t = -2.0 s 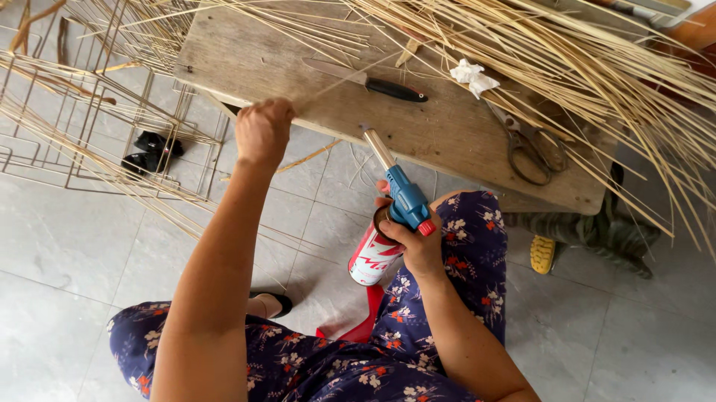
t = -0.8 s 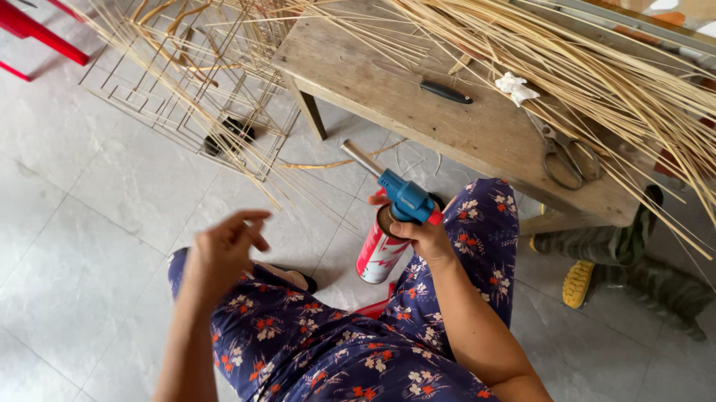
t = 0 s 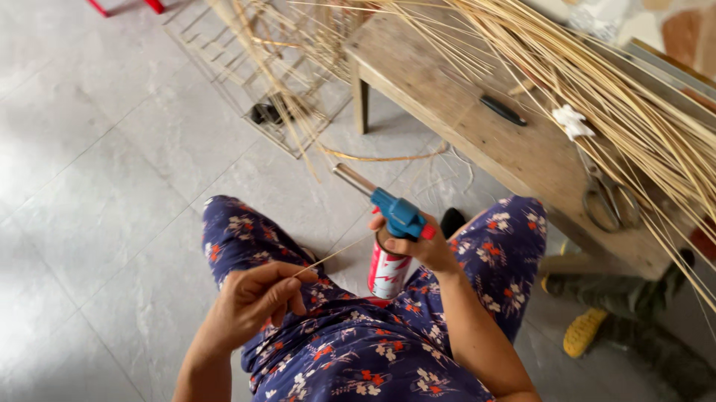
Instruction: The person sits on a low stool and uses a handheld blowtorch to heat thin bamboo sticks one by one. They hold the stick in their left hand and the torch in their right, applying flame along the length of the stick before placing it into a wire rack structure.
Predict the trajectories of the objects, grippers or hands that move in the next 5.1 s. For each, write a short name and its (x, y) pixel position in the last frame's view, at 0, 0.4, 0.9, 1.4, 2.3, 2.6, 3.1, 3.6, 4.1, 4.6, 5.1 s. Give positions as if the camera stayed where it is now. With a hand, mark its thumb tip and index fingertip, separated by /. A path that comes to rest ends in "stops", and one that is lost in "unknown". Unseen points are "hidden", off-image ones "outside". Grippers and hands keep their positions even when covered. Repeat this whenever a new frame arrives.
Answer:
blue blowtorch with red and white gas can: (396, 232) (396, 214) (415, 192) (369, 226) (449, 204) (431, 208) (412, 212) (408, 205) (385, 229) (358, 255) (363, 241)
thin bamboo stick: (324, 259) (303, 291) (317, 217) (304, 291) (293, 244) (297, 285) (372, 219) (351, 193) (306, 174) (297, 183) (303, 183)
left hand: (293, 280)/(310, 277) (195, 244)/(231, 230) (196, 237)/(208, 222) (373, 199)/(400, 153) (290, 127)/(306, 120) (354, 190)/(364, 190) (340, 249)/(352, 240) (264, 255)/(273, 254) (256, 243)/(263, 241) stops
right hand: (388, 242)/(381, 219) (390, 223)/(386, 201) (406, 194)/(413, 153) (362, 240)/(356, 211) (449, 208)/(443, 168) (430, 218)/(416, 175) (408, 218)/(400, 181) (403, 209)/(403, 168) (378, 237)/(369, 203) (353, 268)/(338, 244) (353, 252)/(341, 224)

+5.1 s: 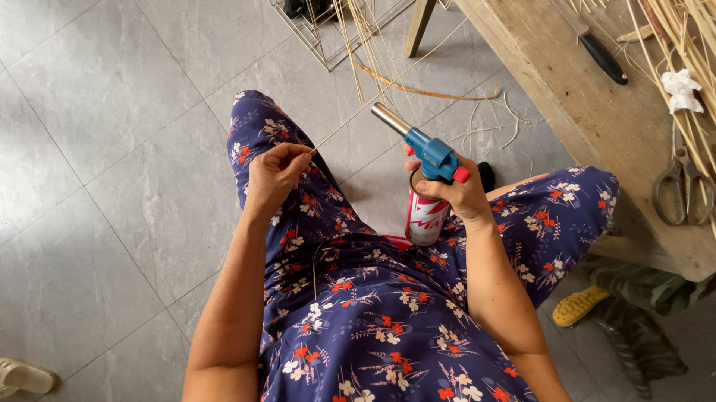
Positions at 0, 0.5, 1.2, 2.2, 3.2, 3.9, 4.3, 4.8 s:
blue blowtorch with red and white gas can: (431, 176) (442, 168) (471, 146) (483, 137) (462, 137) (463, 152) (450, 169) (463, 164)
thin bamboo stick: (373, 100) (380, 100) (389, 97) (391, 99) (350, 163) (388, 101) (365, 102) (374, 105)
left hand: (308, 154)/(312, 153) (305, 159)/(310, 158) (301, 163)/(307, 160) (290, 171)/(296, 167) (257, 206)/(260, 196) (349, 138)/(358, 134) (327, 142)/(335, 138) (321, 155)/(330, 149)
right hand: (419, 186)/(410, 154) (429, 172)/(426, 141) (463, 145)/(468, 115) (479, 134)/(486, 107) (456, 142)/(453, 105) (449, 161)/(449, 124) (440, 179)/(435, 145) (455, 173)/(450, 140)

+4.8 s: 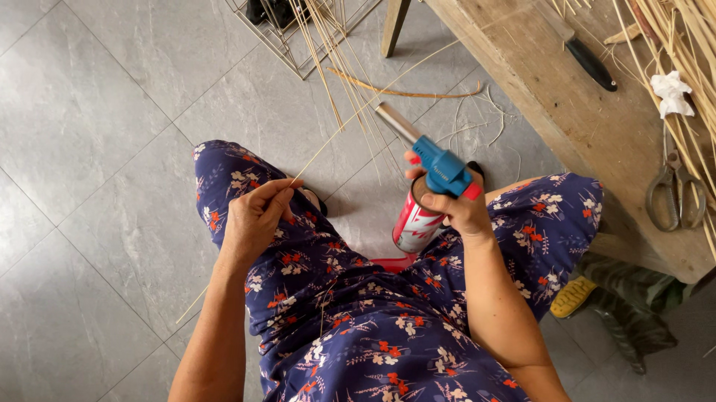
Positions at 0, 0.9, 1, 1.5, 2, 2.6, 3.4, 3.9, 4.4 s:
blue blowtorch with red and white gas can: (434, 188) (451, 168) (456, 166) (481, 154) (493, 147) (471, 162) (444, 185) (462, 166) (450, 173)
thin bamboo stick: (338, 132) (320, 152) (321, 155) (307, 169) (301, 174) (295, 175) (289, 189) (287, 192) (283, 197)
left hand: (288, 191)/(297, 182) (273, 207)/(282, 198) (272, 210)/(282, 201) (263, 217)/(272, 208) (258, 225)/(267, 214) (255, 224)/(265, 213) (261, 224)/(269, 213) (260, 221)/(264, 209) (260, 221)/(264, 208)
right hand: (426, 198)/(419, 163) (444, 173)/(446, 134) (447, 171)/(450, 132) (471, 156)/(480, 120) (485, 143)/(502, 113) (463, 166)/(467, 130) (440, 192)/(432, 155) (452, 170)/(454, 131) (443, 179)/(441, 142)

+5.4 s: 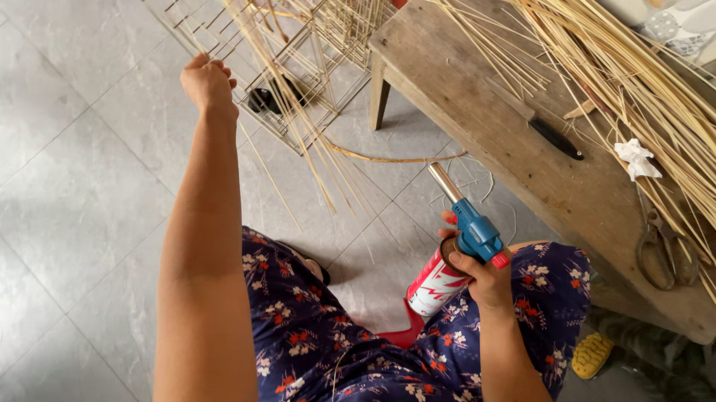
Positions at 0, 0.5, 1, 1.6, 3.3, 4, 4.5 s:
blue blowtorch with red and white gas can: (462, 250) (455, 242) (501, 242) (562, 244) (558, 245) (476, 262) (436, 255)
thin bamboo stick: (237, 121) (253, 120) hidden hidden hidden hidden hidden
thin bamboo stick: hidden hidden hidden hidden hidden (415, 231) (389, 253)
right hand: (455, 255)/(455, 220) (446, 251)/(448, 215) (490, 249)/(495, 214) (546, 242)/(568, 219) (550, 243)/(573, 213) (477, 279)/(458, 223) (435, 269)/(418, 218)

